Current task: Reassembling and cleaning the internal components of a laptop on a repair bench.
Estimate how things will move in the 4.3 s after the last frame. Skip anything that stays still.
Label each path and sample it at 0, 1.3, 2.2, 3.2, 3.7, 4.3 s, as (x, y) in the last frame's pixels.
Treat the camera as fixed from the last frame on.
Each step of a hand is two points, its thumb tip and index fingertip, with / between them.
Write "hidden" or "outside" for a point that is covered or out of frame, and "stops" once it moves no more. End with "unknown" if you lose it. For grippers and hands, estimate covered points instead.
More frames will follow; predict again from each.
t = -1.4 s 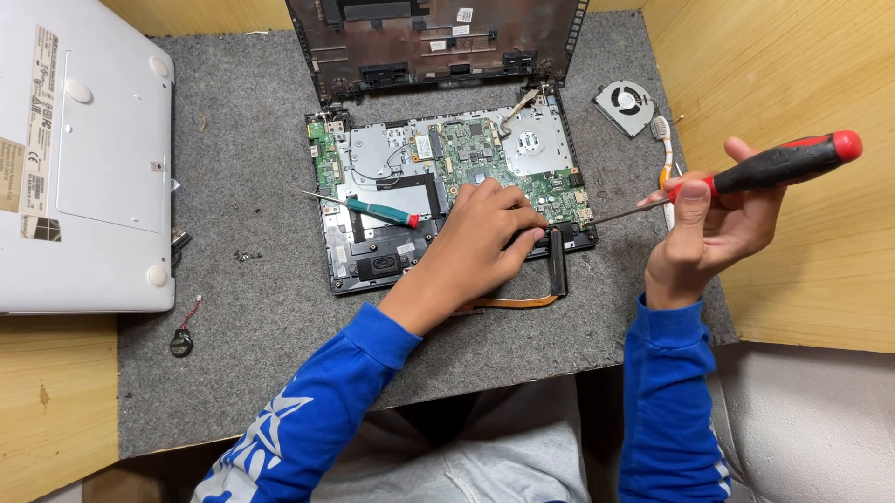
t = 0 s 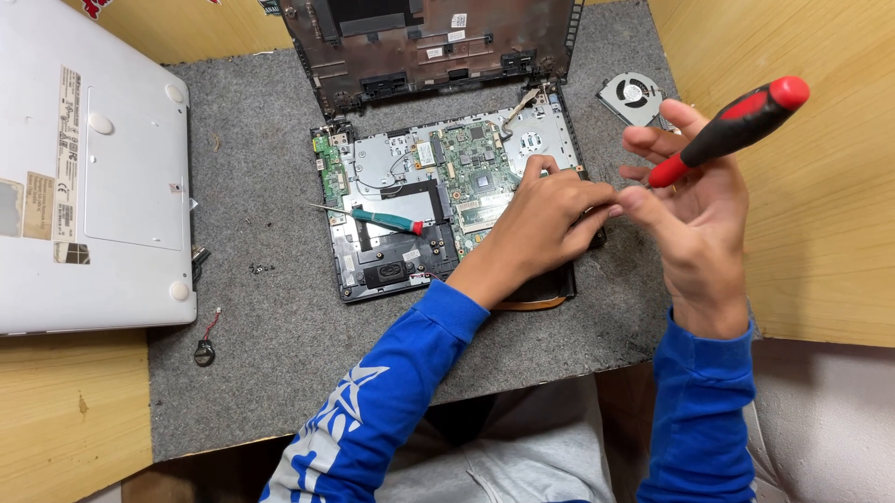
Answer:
large red and black screwdriver: (682, 163) (666, 161) (689, 160) (671, 127) (597, 96) (634, 95)
left hand: (619, 212)/(617, 210) (626, 211)/(613, 222) (620, 212)/(633, 202) (282, 239)/(283, 210) (239, 279)/(245, 273) (238, 265)/(235, 266)
right hand: (622, 189)/(669, 110) (640, 178)/(657, 104) (617, 167)/(658, 177) (704, 122)/(684, 120) (580, 99)/(604, 83) (631, 80)/(640, 81)

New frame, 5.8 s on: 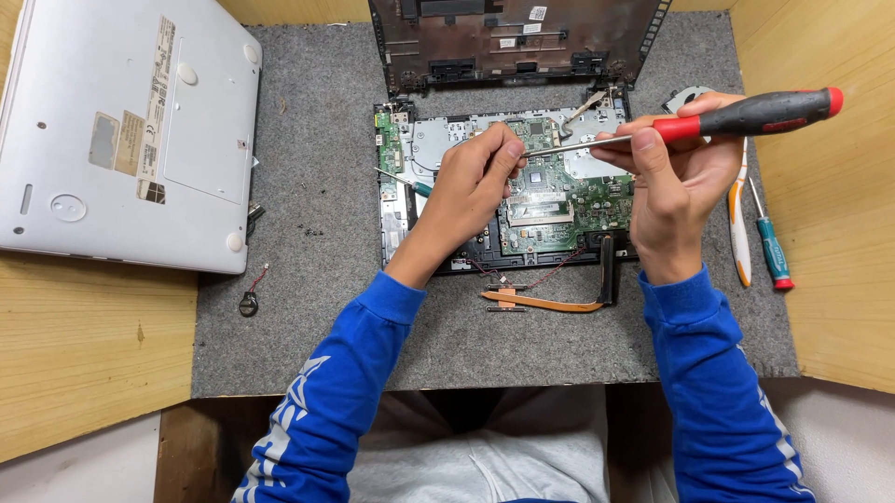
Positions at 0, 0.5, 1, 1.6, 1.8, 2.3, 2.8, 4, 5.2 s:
large red and black screwdriver: (681, 129) (746, 114) (720, 113) (688, 132) (671, 143) (684, 129) (700, 125) (672, 144) (695, 137)
left hand: (519, 145)/(517, 168) (513, 140)/(533, 150) (553, 181)/(555, 142) (538, 177)/(528, 178) (537, 182)/(519, 184) (548, 193)/(540, 162) (541, 177)/(544, 168) (522, 172)/(519, 175) (525, 166)/(529, 175)
right hand: (639, 126)/(690, 113) (702, 110)/(758, 95) (693, 109)/(723, 97) (642, 137)/(690, 115) (621, 144)/(673, 126) (642, 134)/(688, 114) (660, 130)/(706, 109) (620, 145)/(675, 125) (650, 141)/(704, 116)

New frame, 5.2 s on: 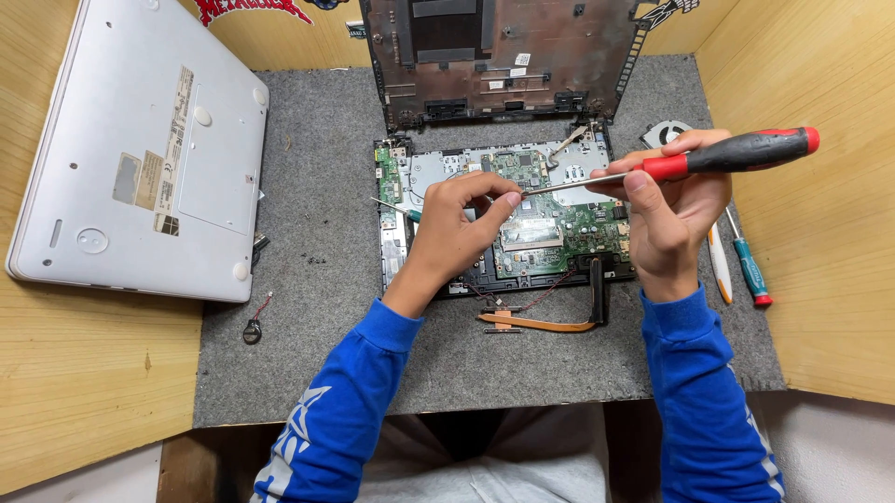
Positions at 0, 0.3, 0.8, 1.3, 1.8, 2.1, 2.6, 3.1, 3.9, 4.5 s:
large red and black screwdriver: (668, 168) (677, 163) (677, 162) (670, 171) (680, 169) (669, 180) (667, 183) (675, 182) (678, 184) (669, 190)
right hand: (629, 172)/(675, 150) (638, 168)/(683, 146) (633, 164)/(680, 146) (637, 171)/(676, 160) (648, 168)/(684, 159) (625, 176)/(674, 168) (619, 177)/(670, 167) (627, 176)/(677, 166) (629, 179)/(680, 169) (616, 187)/(668, 176)

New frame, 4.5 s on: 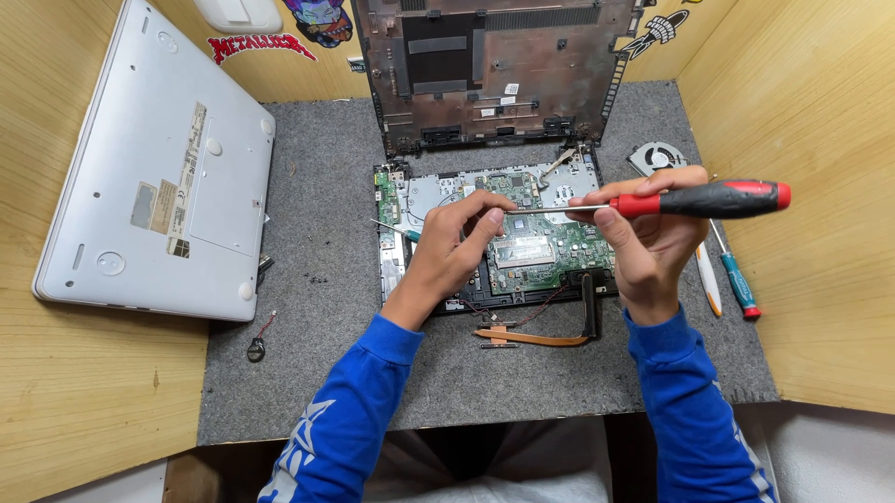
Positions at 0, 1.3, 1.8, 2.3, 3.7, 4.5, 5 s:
large red and black screwdriver: (645, 204) (727, 170) (725, 169) (721, 168) (734, 155) stops
left hand: (497, 209)/(514, 211) (593, 215)/(603, 216) (592, 214)/(600, 217) (590, 214)/(599, 217) (601, 210)/(624, 195) (617, 212)/(605, 214) (611, 209)/(607, 207)
right hand: (596, 202)/(644, 191) (697, 153)/(737, 152) (696, 150)/(736, 149) (690, 152)/(730, 151) (731, 156)/(751, 140) (721, 162)/(744, 146) (723, 164)/(746, 145)

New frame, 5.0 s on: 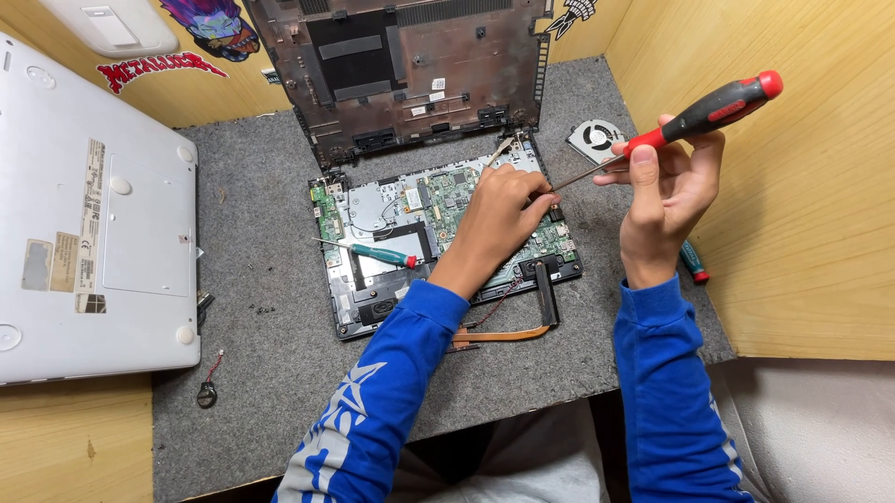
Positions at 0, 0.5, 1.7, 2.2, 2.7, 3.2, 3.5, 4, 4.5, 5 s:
large red and black screwdriver: (654, 138) (648, 141) (670, 139) (645, 140) (640, 140) (660, 140) (664, 139) (659, 141) (644, 152) (641, 154)
right hand: (648, 143)/(667, 121) (636, 145)/(659, 125) (661, 140)/(687, 121) (632, 142)/(655, 125) (629, 143)/(651, 125) (653, 140)/(674, 124) (655, 140)/(677, 122) (649, 142)/(672, 124) (637, 155)/(653, 135) (632, 157)/(647, 138)

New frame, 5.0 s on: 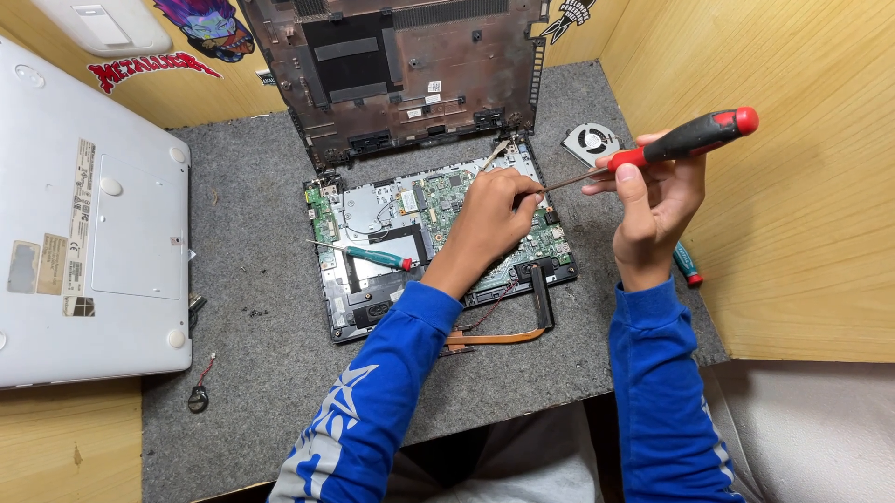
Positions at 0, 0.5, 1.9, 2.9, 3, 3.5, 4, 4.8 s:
large red and black screwdriver: (636, 158) (650, 152) (653, 140) (643, 156) (641, 155) (647, 157) (639, 158) (633, 162)
right hand: (628, 161)/(643, 142) (644, 151)/(663, 136) (645, 137)/(663, 128) (615, 159)/(648, 138) (611, 158)/(645, 139) (621, 159)/(654, 138) (614, 164)/(642, 140) (607, 166)/(634, 146)

